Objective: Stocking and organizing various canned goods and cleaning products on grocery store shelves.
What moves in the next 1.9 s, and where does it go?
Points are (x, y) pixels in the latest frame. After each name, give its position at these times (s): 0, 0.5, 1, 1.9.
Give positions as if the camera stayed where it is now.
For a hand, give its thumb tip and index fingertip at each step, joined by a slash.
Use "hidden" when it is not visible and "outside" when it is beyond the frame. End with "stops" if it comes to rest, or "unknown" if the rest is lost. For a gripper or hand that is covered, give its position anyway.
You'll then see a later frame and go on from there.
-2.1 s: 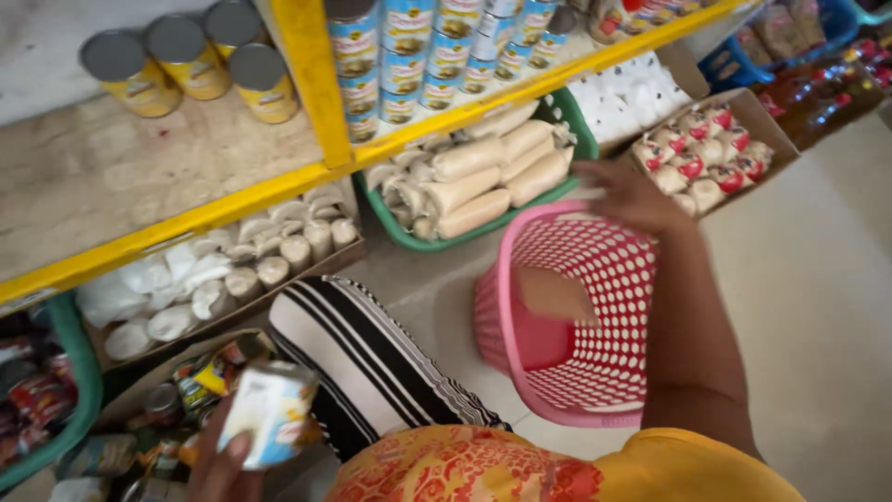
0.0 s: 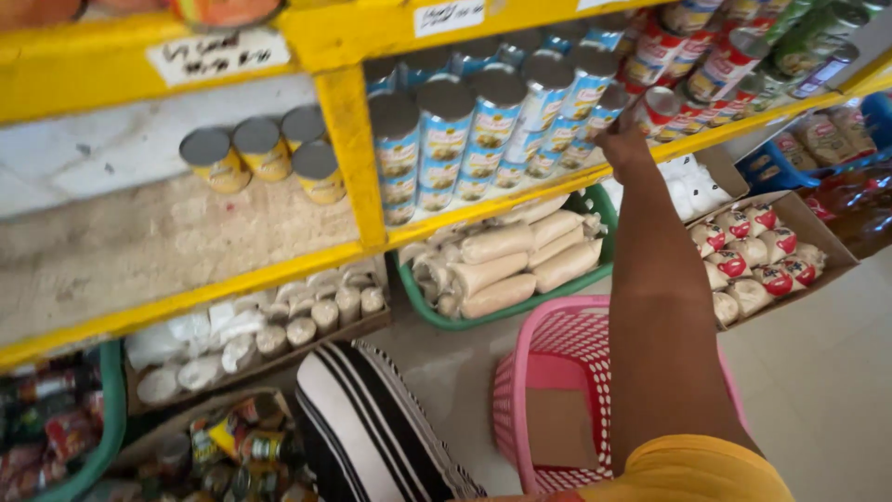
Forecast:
right hand: (587, 138)/(599, 112) (484, 175)/(484, 155) (431, 206)/(432, 194) outside/(189, 484)

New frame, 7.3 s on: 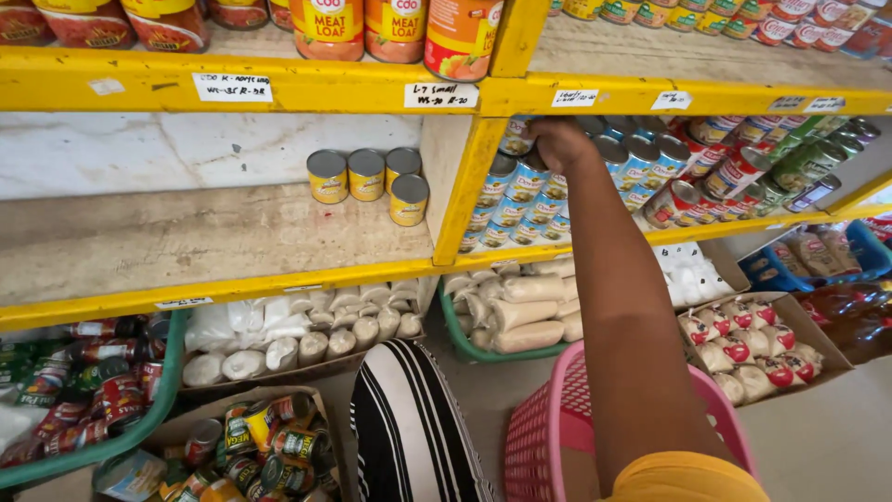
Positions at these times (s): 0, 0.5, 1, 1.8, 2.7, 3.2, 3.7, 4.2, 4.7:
light blue labeled can: hidden (317, 496) (370, 382) (552, 213) (560, 132) hidden hidden hidden hidden
light blue labeled can: (132, 477) (132, 477) (132, 477) (132, 477) (132, 477) (132, 477) (132, 477) (132, 477) (143, 452)
right hand: (527, 131)/(523, 102) (549, 147)/(568, 121) (386, 428)/(373, 344) (536, 239)/(571, 210) (553, 130)/(570, 108) unknown

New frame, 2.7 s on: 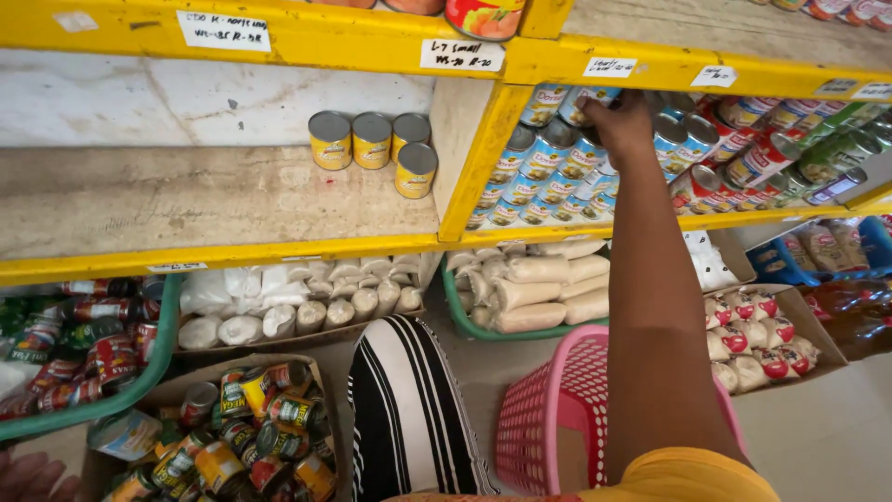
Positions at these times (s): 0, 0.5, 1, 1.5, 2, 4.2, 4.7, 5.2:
light blue labeled can: (587, 105) hidden hidden hidden hidden (621, 52) stops
light blue labeled can: (128, 435) (128, 435) (128, 435) (128, 435) (137, 418) (664, 51) hidden hidden

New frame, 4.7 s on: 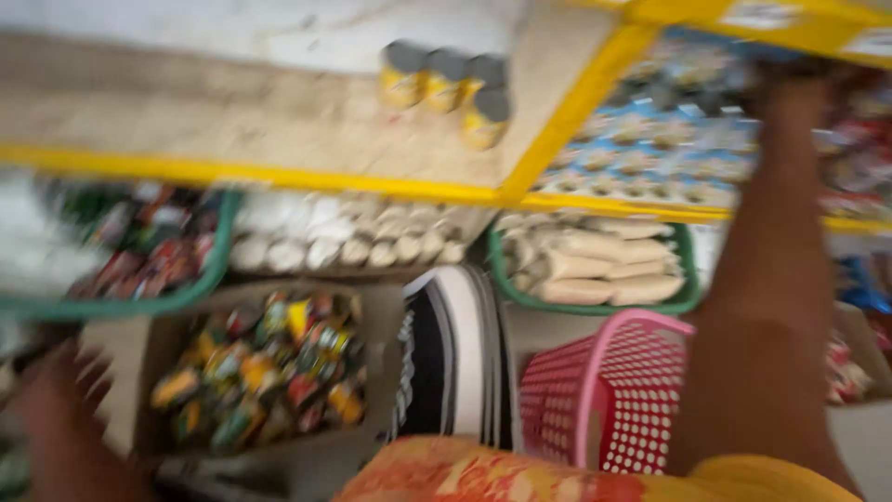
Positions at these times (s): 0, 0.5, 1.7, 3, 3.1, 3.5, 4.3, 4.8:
yellow can with gray lid: (443, 79) (443, 79) (443, 79) (443, 79) (443, 79) (460, 93) (510, 61) (514, 63)
left hand: (68, 350)/(82, 354) (173, 315)/(167, 314) (275, 423)/(268, 417) (269, 363)/(249, 336) (287, 356)/(268, 331) (302, 349)/(285, 318) stops
right hand: (717, 57)/(760, 39) (557, 160)/(548, 154) (333, 380)/(320, 378) (376, 164)/(378, 138) (418, 119)/(435, 88) (458, 94)/(487, 59) (514, 53)/(534, 10) (428, 91)/(438, 63)

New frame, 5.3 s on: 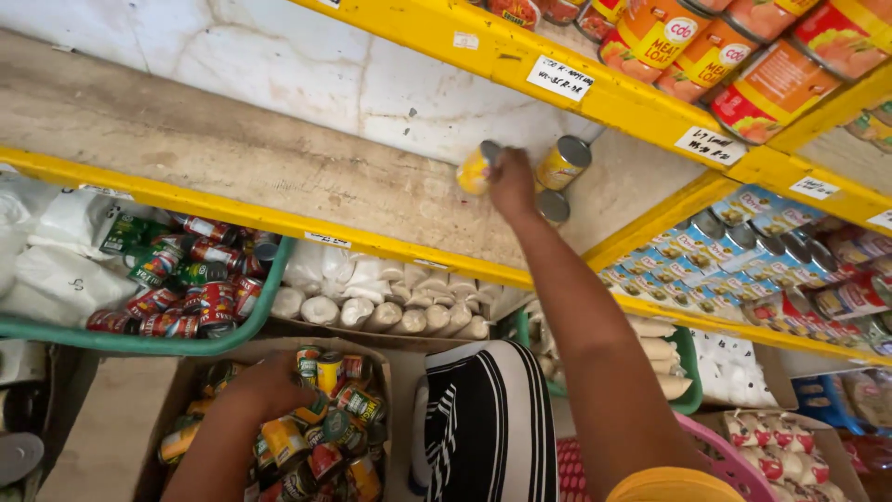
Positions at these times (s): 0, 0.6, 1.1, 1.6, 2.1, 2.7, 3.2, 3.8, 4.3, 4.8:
yellow can with gray lid: (478, 169) (580, 134) stops
yellow can with gray lid: (551, 209) (551, 209) (551, 209) (539, 210) (584, 153) (597, 109) (605, 111) hidden hidden hidden
small green sardine can: hidden hidden hidden hidden hidden (307, 399) (306, 400) (305, 373) (318, 348) (382, 234)
left hand: (315, 400)/(299, 362) (313, 400)/(298, 357) (315, 400)/(297, 353) (314, 398)/(298, 357) (314, 394)/(297, 354) (314, 391)/(296, 358) (312, 397)/(290, 363) (309, 349)/(278, 349) (311, 307)/(314, 344) (279, 319)/(267, 328)
right hand: (491, 168)/(500, 164) (585, 136)/(609, 94) (585, 146)/(609, 104) (535, 220)/(549, 200) (575, 178)/(587, 156) (603, 99)/(624, 67) (628, 103)/(646, 80) (572, 158)/(581, 139) (337, 365)/(325, 311) (401, 242)/(417, 202)

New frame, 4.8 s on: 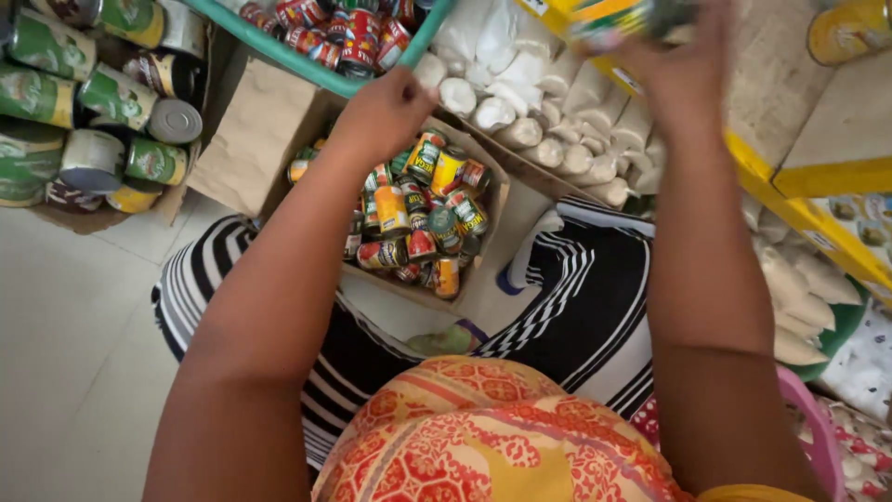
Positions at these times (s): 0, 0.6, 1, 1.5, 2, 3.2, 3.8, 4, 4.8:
small green sardine can: (620, 20) (729, 44) (775, 11) (775, 11) (775, 11) (775, 11) outside outside outside
small green sardine can: (442, 224) (442, 224) (442, 224) (442, 229) (557, 34) (801, 19) outside outside outside
left hand: (435, 95)/(417, 100) (428, 131)/(416, 116) (422, 97)/(407, 90) (400, 99)/(384, 84) (410, 154)/(402, 135) (417, 150)/(411, 129) (414, 152)/(409, 131) (409, 154)/(404, 134) (419, 115)/(409, 94)
right hand: (617, 49)/outside (735, 39)/(810, 7) (504, 131)/(528, 78) (455, 241)/(442, 217) (547, 76)/(572, 19) (776, 33)/outside (706, 21)/outside outside (602, 39)/(622, 6)

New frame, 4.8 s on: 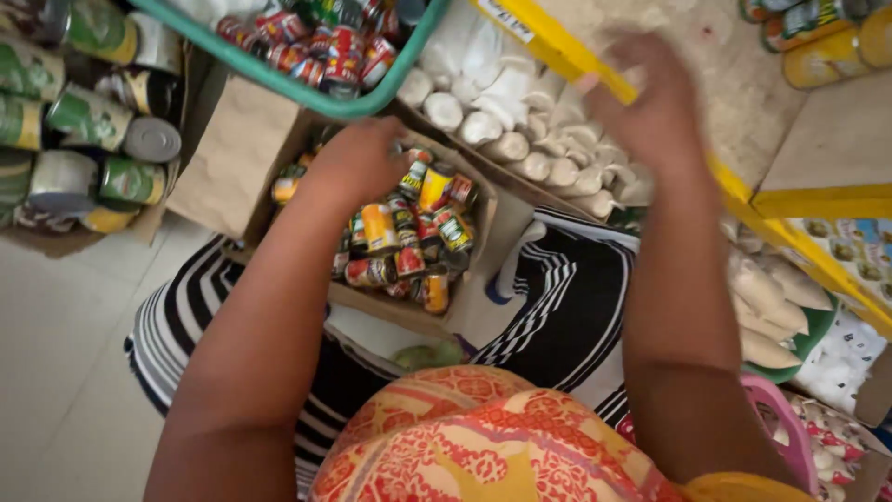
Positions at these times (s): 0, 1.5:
small green sardine can: (454, 230) outside
right hand: (593, 88)/(612, 58) (775, 5)/outside

